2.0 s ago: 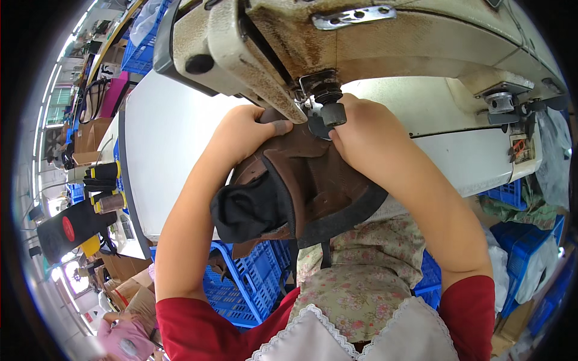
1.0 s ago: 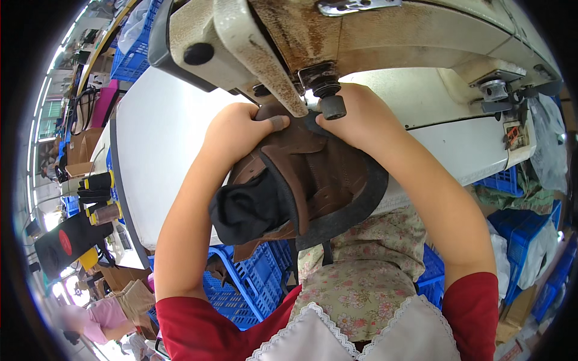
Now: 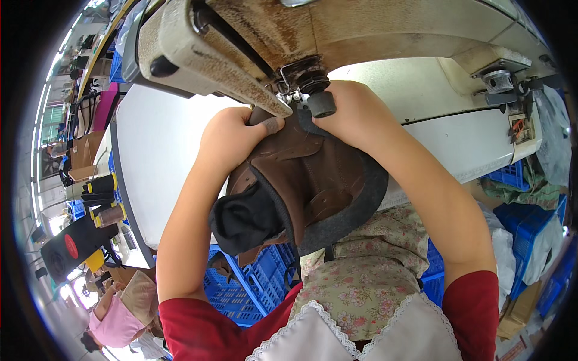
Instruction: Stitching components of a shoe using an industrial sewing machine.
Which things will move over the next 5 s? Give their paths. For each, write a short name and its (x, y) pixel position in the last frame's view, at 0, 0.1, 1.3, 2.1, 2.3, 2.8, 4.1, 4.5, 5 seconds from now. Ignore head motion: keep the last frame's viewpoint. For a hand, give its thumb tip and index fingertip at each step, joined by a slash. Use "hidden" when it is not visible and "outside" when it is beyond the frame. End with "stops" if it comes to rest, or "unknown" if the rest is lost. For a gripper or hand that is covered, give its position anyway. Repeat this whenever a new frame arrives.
brown leather shoe upper with black lining and trim: (294, 183) (293, 183) (293, 169) (292, 170) (292, 170) (291, 170) (296, 178) (295, 176) (296, 172)
left hand: (279, 124)/(259, 132) (279, 123)/(260, 132) (277, 110)/(258, 123) (277, 109)/(259, 118) (276, 110)/(260, 119) (275, 109)/(261, 118) (278, 117)/(256, 130) stops
right hand: (322, 117)/(324, 108) (321, 116)/(324, 107) (311, 105)/(318, 92) (311, 110)/(320, 97) (315, 107)/(324, 93) (311, 109)/(320, 95) (321, 112)/(320, 104) (313, 114)/(317, 101) (319, 109)/(320, 101)

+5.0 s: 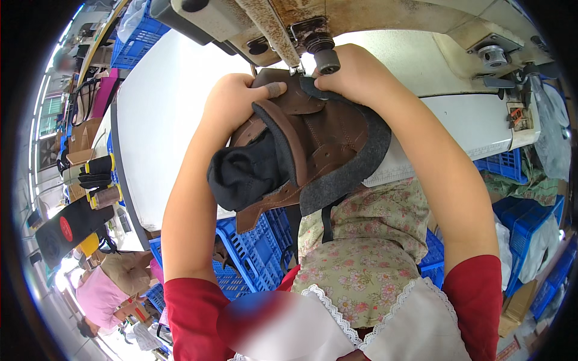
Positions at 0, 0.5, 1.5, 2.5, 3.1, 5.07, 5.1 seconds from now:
left hand: (281, 89)/(260, 101) (281, 89)/(260, 102) (281, 89)/(260, 101) (281, 82)/(263, 91) (283, 80)/(268, 86) (286, 99)/(276, 82) (287, 99)/(278, 79)
right hand: (321, 84)/(322, 78) (321, 85)/(322, 77) (317, 82)/(321, 74) stops

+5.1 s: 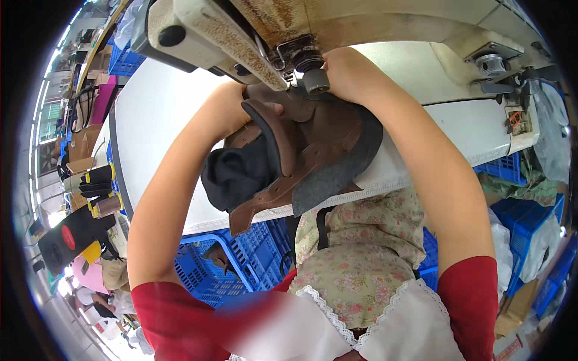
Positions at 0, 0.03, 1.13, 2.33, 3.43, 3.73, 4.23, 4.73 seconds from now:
brown leather shoe upper with black lining and trim: (289, 152) (289, 152) (278, 156) (279, 152) (276, 137) (274, 134) (265, 122) (248, 138)
left hand: (280, 111)/(270, 93) (281, 111)/(271, 90) (281, 109)/(269, 91) (275, 93)/(265, 89) (278, 82)/(259, 76) (263, 73)/(245, 74) (299, 221)/(299, 218) (321, 133)/(310, 106)
right hand: (315, 87)/(317, 80) (314, 86)/(317, 80) (263, 149)/(299, 114) (277, 141)/(297, 100) (276, 128)/(293, 95) (278, 122)/(294, 92) (309, 149)/(314, 102) (367, 129)/(342, 105)

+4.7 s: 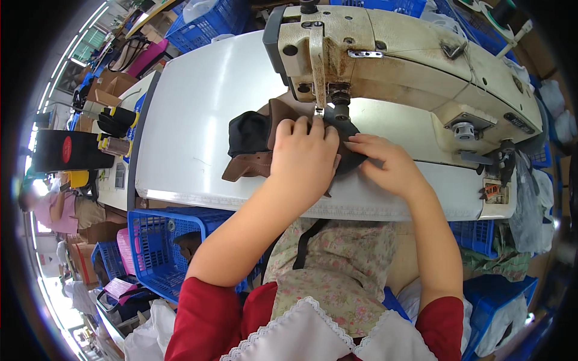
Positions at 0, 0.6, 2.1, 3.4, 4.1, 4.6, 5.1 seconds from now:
brown leather shoe upper with black lining and trim: (275, 140) (279, 145) (272, 124) (268, 114) (267, 108) (267, 99) (267, 98)
left hand: (330, 157)/(329, 134) (330, 148)/(330, 130) (323, 157)/(330, 136) (307, 147)/(318, 143) (310, 144)/(317, 139) (301, 140)/(313, 136) (294, 136)/(313, 137)
right hand: (364, 166)/(351, 142) (363, 145)/(347, 124) (355, 154)/(338, 134) (343, 153)/(335, 140) (339, 152)/(332, 137) (334, 156)/(328, 139) (330, 167)/(323, 153)

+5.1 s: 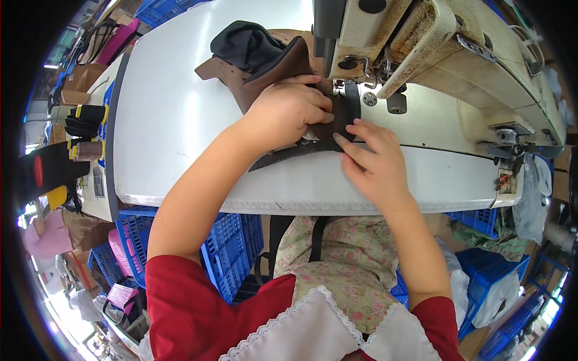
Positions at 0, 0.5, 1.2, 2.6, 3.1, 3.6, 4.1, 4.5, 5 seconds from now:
brown leather shoe upper with black lining and trim: (267, 70) (267, 70) (268, 62) (260, 49) (258, 50) (256, 49) (252, 50) (248, 57) (247, 59)
left hand: (303, 117)/(328, 118) (302, 120)/(326, 121) (300, 112)/(323, 113) (301, 96)/(323, 93) (297, 103)/(316, 102) (302, 104)/(318, 100) (303, 102)/(319, 97) (303, 103)/(321, 95) (303, 104)/(316, 100)
right hand: (350, 155)/(342, 139) (348, 159)/(343, 145) (344, 156)/(338, 138) (337, 140)/(338, 119) (334, 147)/(336, 123) (333, 146)/(339, 118) (333, 146)/(342, 114) stops

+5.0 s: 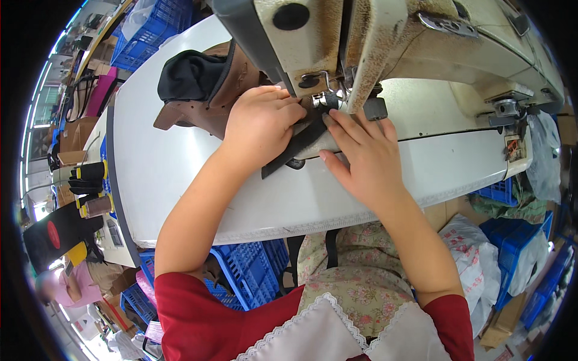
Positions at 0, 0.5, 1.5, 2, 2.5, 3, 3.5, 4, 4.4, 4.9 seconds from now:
brown leather shoe upper with black lining and trim: (219, 93) (216, 100) (219, 105) (213, 97) (218, 90) (213, 99) stops
left hand: (286, 123)/(299, 116) (295, 120)/(300, 114) (234, 155)/(252, 131) (237, 142)/(248, 126) (232, 145)/(251, 125) (232, 149)/(251, 130) (235, 152)/(253, 133) (236, 152)/(253, 133) (239, 154)/(255, 134) (236, 145)/(255, 117)
right hand: (328, 155)/(332, 121) (326, 153)/(334, 118) (310, 148)/(311, 139) (290, 157)/(285, 142) (293, 150)/(297, 141) (305, 159)/(306, 150) (309, 162)/(300, 139) (333, 163)/(332, 159) (316, 164)/(302, 143) (302, 158)/(297, 139)

